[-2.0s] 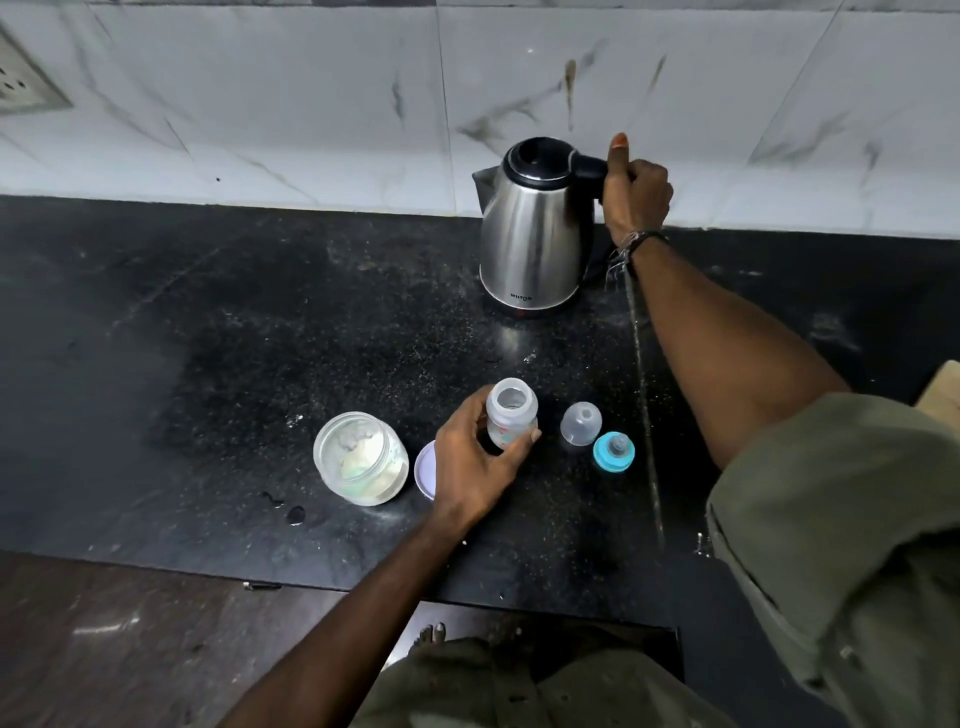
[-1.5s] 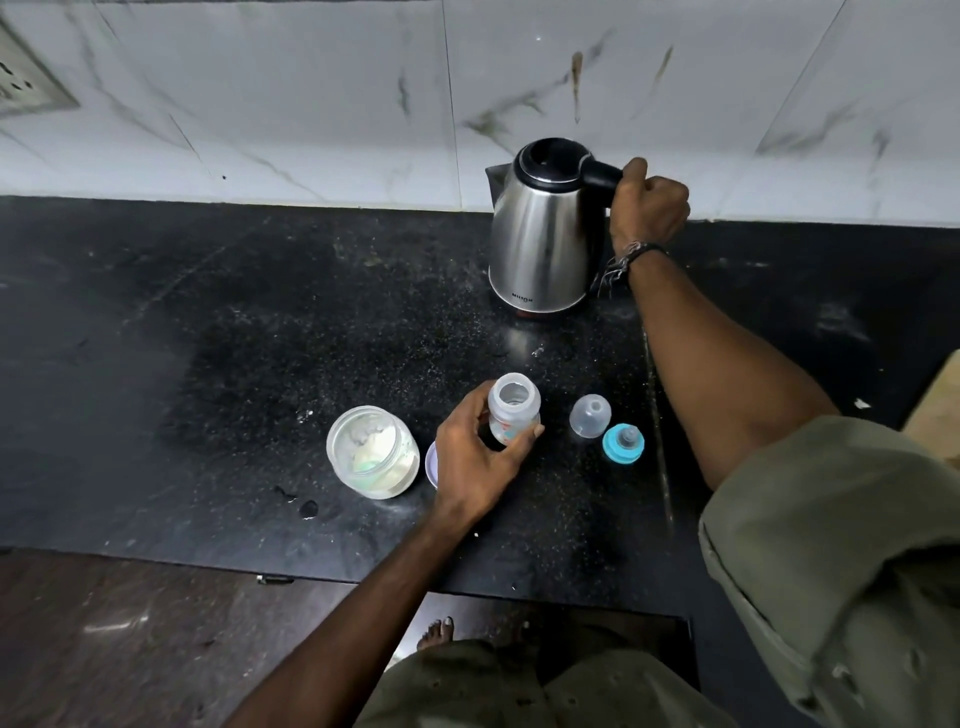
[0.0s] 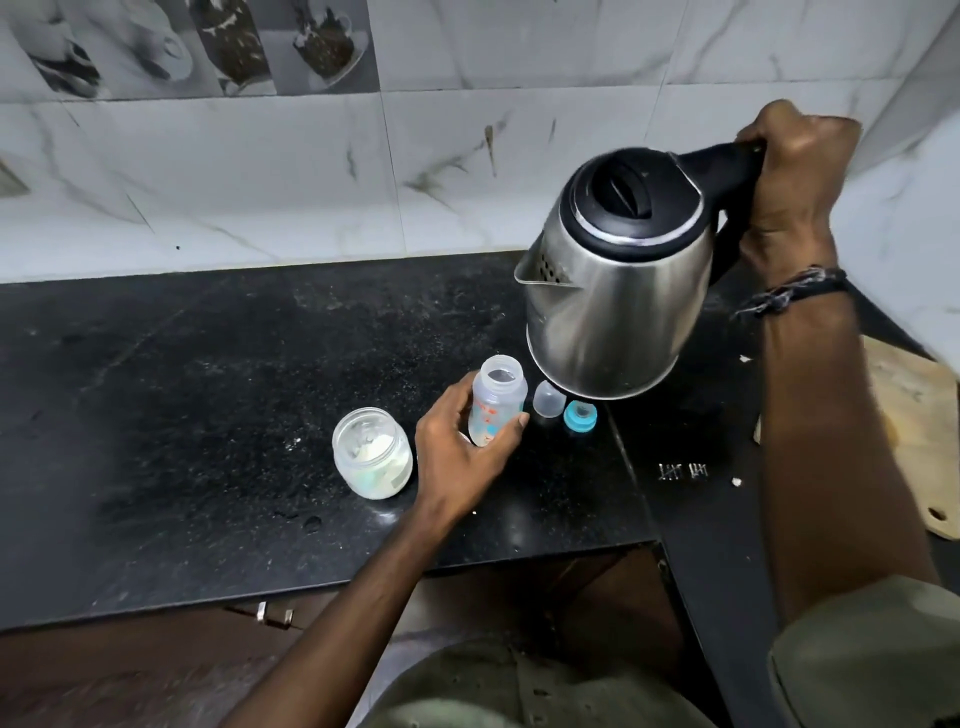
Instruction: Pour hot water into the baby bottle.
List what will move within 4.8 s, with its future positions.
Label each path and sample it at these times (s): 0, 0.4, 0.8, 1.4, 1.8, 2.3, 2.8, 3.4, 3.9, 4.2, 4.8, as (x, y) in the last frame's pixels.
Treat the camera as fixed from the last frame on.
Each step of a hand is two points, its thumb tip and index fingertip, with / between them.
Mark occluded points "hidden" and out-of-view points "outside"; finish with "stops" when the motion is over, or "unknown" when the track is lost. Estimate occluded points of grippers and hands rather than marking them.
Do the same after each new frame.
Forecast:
steel electric kettle: (618, 278) (644, 321) (648, 330) (642, 318) stops
clear printed baby bottle: (497, 402) (507, 413) (525, 416) (518, 410) stops
left hand: (521, 413)/(495, 371) (528, 426)/(505, 382) (547, 429)/(532, 379) (544, 420)/(518, 372) (539, 421)/(516, 375) (536, 422)/(516, 375) (534, 421)/(511, 374) (536, 419)/(515, 374) (540, 422)/(518, 375) stops
right hand: (744, 128)/(742, 151) (746, 167)/(750, 214) (726, 182)/(731, 219) (709, 165)/(722, 203) (704, 162)/(718, 198) (701, 161)/(721, 198) (692, 162)/(723, 196) (690, 162)/(718, 195) (693, 165)/(726, 199) stops

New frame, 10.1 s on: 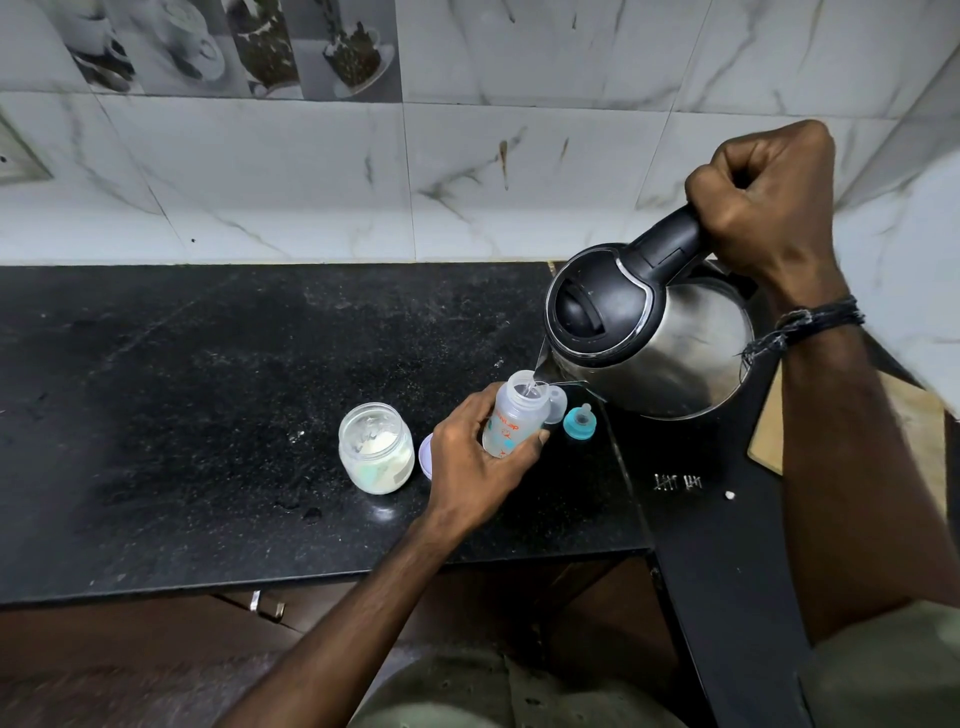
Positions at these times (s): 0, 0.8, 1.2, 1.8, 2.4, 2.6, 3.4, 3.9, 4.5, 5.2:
steel electric kettle: (650, 329) (649, 330) (649, 331) (651, 331) (654, 332) (654, 333) (658, 337) (659, 339) (638, 311) (536, 246)
clear printed baby bottle: (516, 416) (517, 416) (517, 418) (519, 418) (519, 419) (520, 420) (521, 422) (521, 423) (521, 399) (510, 367)
left hand: (542, 431)/(524, 384) (540, 432)/(521, 386) (541, 434)/(524, 386) (544, 432)/(526, 382) (545, 433)/(527, 384) (546, 434)/(528, 387) (548, 438)/(529, 390) (547, 438)/(528, 388) (542, 411)/(518, 372) (530, 378)/(511, 341)
right hand: (699, 180)/(727, 216) (700, 181)/(730, 216) (698, 183)/(733, 217) (701, 184)/(731, 218) (705, 184)/(731, 219) (707, 181)/(729, 217) (711, 183)/(738, 220) (709, 187)/(734, 225) (721, 181)/(723, 221) (606, 187)/(608, 212)

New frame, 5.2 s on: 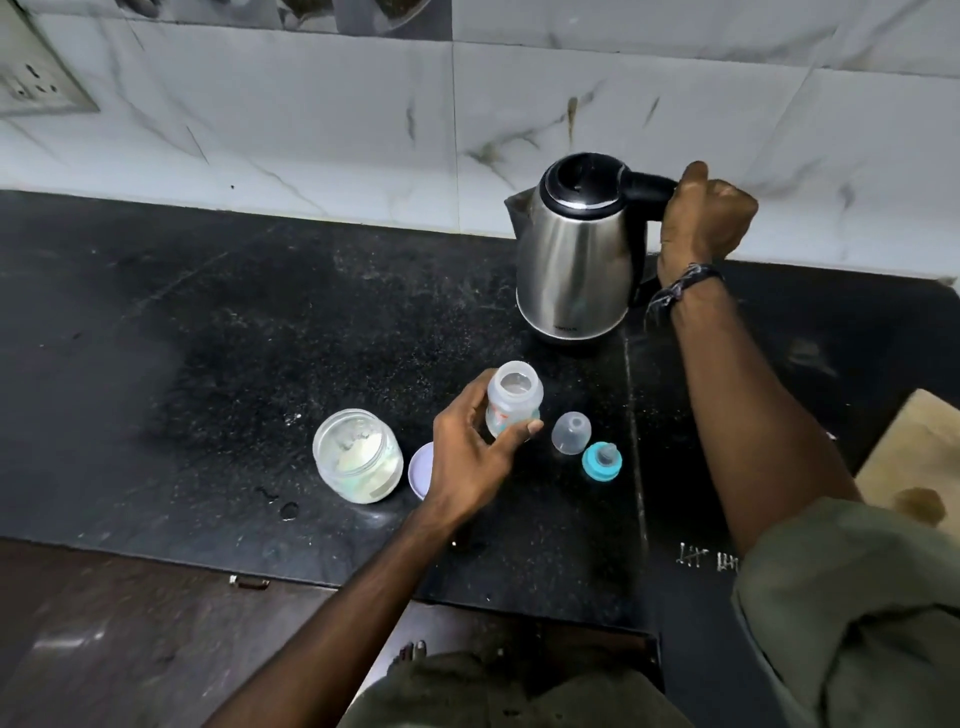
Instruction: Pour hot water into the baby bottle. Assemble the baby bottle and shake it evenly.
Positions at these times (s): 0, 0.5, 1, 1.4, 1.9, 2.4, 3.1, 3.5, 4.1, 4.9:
steel electric kettle: (578, 248) (543, 237) (543, 233) (542, 241) stops
clear printed baby bottle: (513, 401) (500, 396) (509, 390) (513, 412) (505, 449) (497, 465) (499, 480) (501, 490) (501, 493) (504, 479)
blue bottle ring with nipple: (603, 461) (603, 461) (603, 461) (603, 461) (603, 461) (603, 460) (581, 421) (527, 454) (527, 458) (522, 447)
left hand: (536, 417)/(518, 371) (512, 418)/(493, 374) (519, 416)/(502, 370) (530, 434)/(509, 383) (522, 477)/(503, 422) (512, 495)/(500, 438) (524, 506)/(513, 445) (526, 514)/(521, 450) (531, 509)/(526, 445) (517, 493)/(522, 431)
right hand: (689, 176)/(683, 212) (632, 189)/(621, 218) (633, 190)/(624, 216) (667, 224)/(652, 233) (624, 389)/(636, 391) (581, 476)/(614, 448) (567, 448)/(582, 402) (517, 491)/(525, 424) (488, 490)/(528, 434) (458, 479)/(582, 357)

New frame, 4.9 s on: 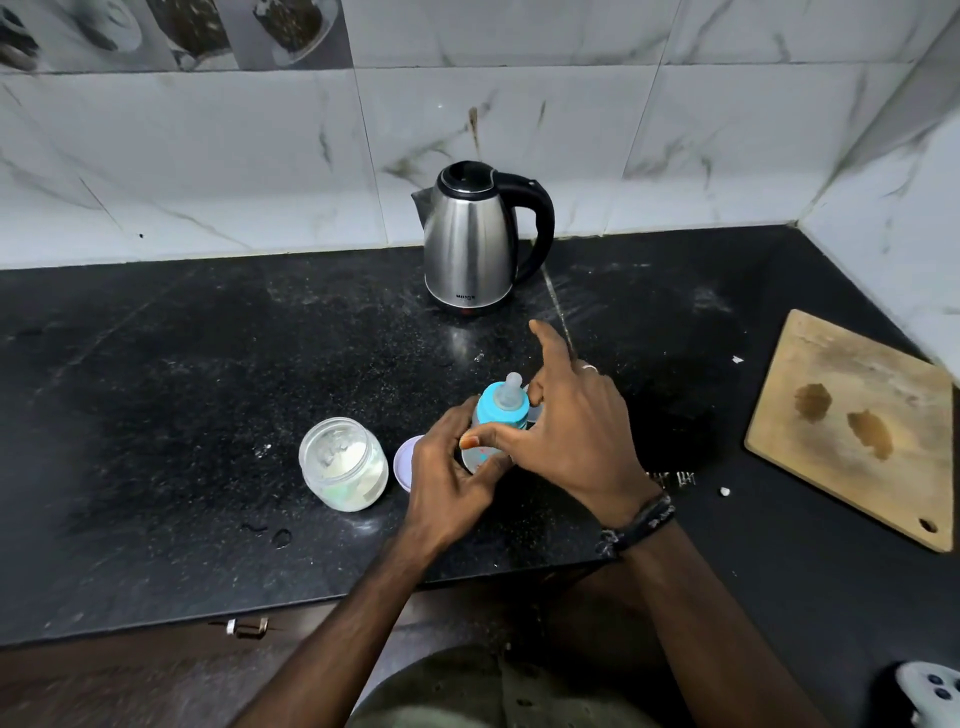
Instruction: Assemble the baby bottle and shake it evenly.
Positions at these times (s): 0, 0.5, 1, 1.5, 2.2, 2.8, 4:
blue bottle ring with nipple: (504, 401) (497, 395) (493, 395) (494, 395) (504, 404) (487, 399) (485, 407)
left hand: (505, 452)/(498, 395) (512, 438)/(501, 386) (503, 438)/(489, 384) (508, 436)/(494, 383) (509, 451)/(501, 406) (493, 439)/(481, 434) (505, 446)/(479, 400)
right hand: (458, 437)/(536, 317) (475, 420)/(546, 308) (485, 421)/(527, 323) (492, 422)/(523, 321) (491, 433)/(498, 353) (462, 411)/(502, 377) (525, 398)/(541, 370)

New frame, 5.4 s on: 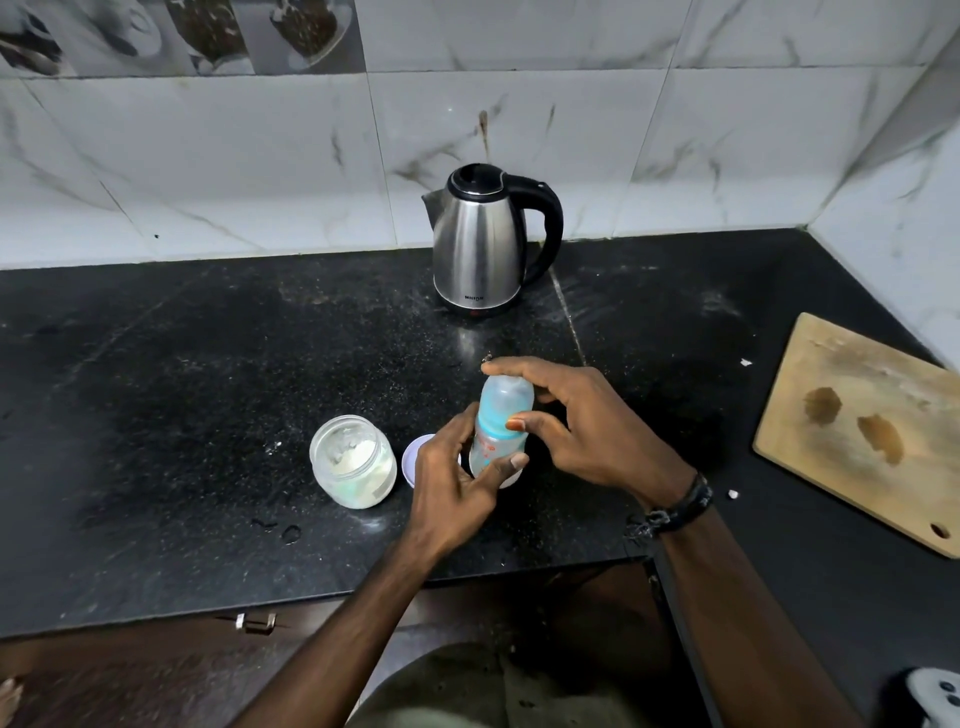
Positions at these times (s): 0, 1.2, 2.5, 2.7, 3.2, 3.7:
clear printed baby bottle: (497, 453) (482, 437) (496, 439) (544, 390) (533, 409) (551, 378)
blue bottle ring with nipple: (502, 419) (498, 398) (509, 400) (590, 354) (574, 364) (597, 354)
clear dome bottle cap: (506, 401) (502, 381) (515, 376) (612, 340) (589, 348) (614, 347)
left hand: (519, 448)/(506, 404) (499, 440)/(485, 409) (519, 447)/(495, 394) (513, 461)/(481, 409) (462, 478)/(454, 504) (454, 477)/(450, 486)
right hand: (515, 413)/(488, 360) (475, 392)/(510, 357) (488, 435)/(498, 394) (566, 359)/(559, 358) (555, 377)/(546, 372) (583, 359)/(556, 358)

